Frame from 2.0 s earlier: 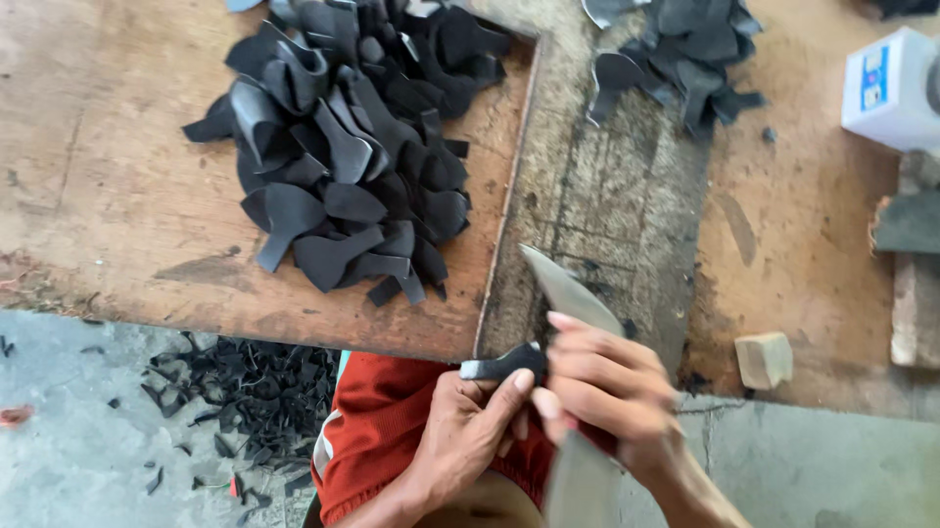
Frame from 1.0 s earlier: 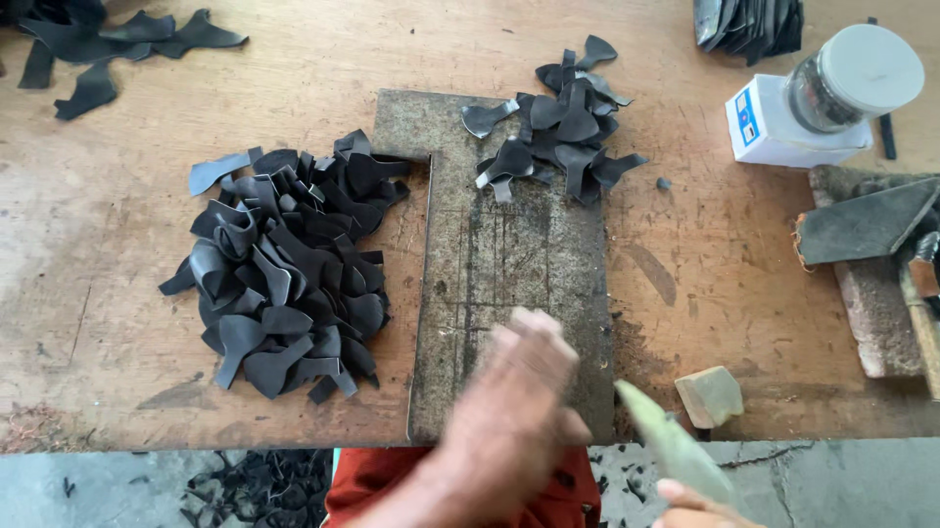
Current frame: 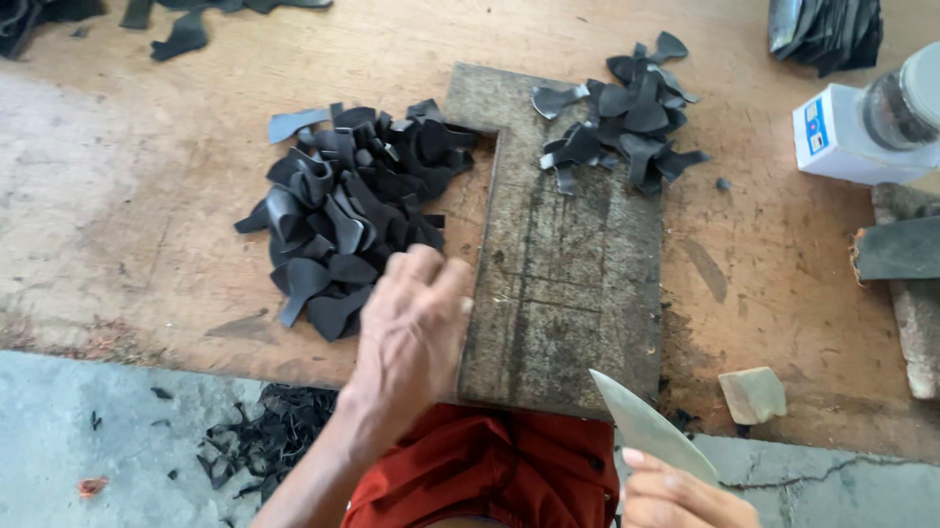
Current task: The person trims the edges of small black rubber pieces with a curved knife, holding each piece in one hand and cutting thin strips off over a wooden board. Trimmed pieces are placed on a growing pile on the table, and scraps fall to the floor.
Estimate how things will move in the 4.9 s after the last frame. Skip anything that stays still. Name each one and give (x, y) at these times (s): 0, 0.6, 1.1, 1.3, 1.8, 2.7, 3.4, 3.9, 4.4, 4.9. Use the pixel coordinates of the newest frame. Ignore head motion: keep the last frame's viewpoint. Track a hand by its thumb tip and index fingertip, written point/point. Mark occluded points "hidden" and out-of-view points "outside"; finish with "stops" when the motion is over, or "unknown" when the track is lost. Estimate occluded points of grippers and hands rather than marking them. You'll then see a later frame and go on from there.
curved steel knife: (651, 431) (626, 405) (565, 433) (566, 435) (568, 438) (541, 424) (564, 436) (493, 387) (561, 436) (502, 400)
black rubber piece: hidden (460, 265) (508, 407) (511, 412) (512, 405) (508, 424) stops
left hand: (458, 303)/(470, 277) (446, 277)/(440, 256) (503, 412)/(490, 407) (505, 429)/(501, 413) (522, 406)/(535, 437) (526, 423)/(535, 438) (532, 418)/(531, 451) (522, 450)/(525, 442) (530, 420)/(530, 449) (521, 453)/(523, 453)
right hand: (626, 495)/(634, 492) (576, 453)/(593, 470) (526, 522)/outside (522, 520)/outside (529, 527)/outside outside outside (462, 504)/(485, 490) outside (466, 515)/(483, 498)

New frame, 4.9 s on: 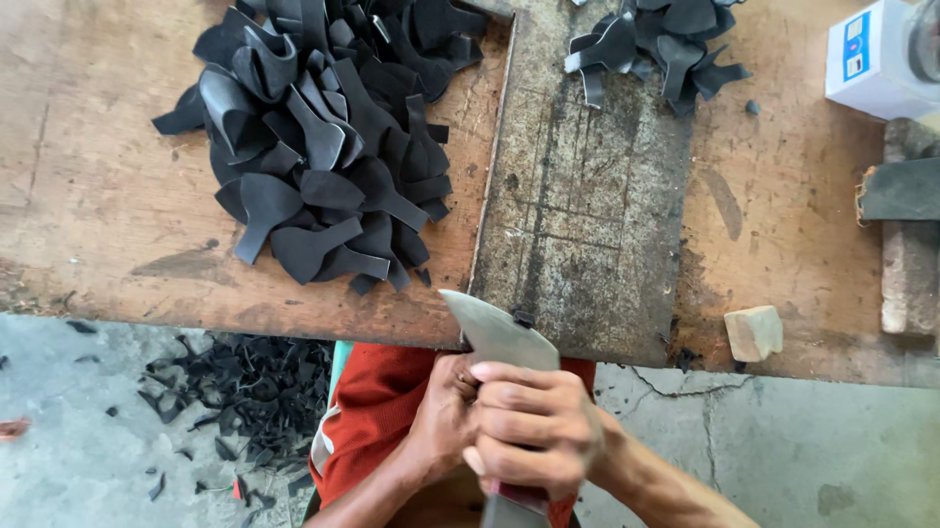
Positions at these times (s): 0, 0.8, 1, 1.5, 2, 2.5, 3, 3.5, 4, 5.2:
curved steel knife: (504, 339) (567, 378) (537, 354) (514, 337) (549, 355) (499, 315) (539, 342) (575, 372) (583, 306) (631, 355)
black rubber piece: (501, 361) (502, 368) (498, 376) (501, 373) (503, 370) (500, 373) (497, 376) (512, 360) (504, 365) (537, 281)
left hand: (511, 387)/(512, 386) (527, 358)/(526, 368) (522, 374)/(527, 375) (520, 379)/(531, 380) (525, 364)/(531, 369) (507, 397)/(502, 372) (526, 372)/(532, 382) (529, 364)/(539, 376) (497, 392)/(495, 382) (534, 291)/(545, 291)
right hand: (467, 459)/(485, 441) (518, 471)/(543, 478) (492, 455)/(519, 458) (475, 452)/(501, 446) (497, 453)/(523, 455) (453, 443)/(469, 425) (490, 450)/(513, 442) (521, 458)/(548, 470) (529, 390)/(551, 394) (585, 443)/(614, 454)

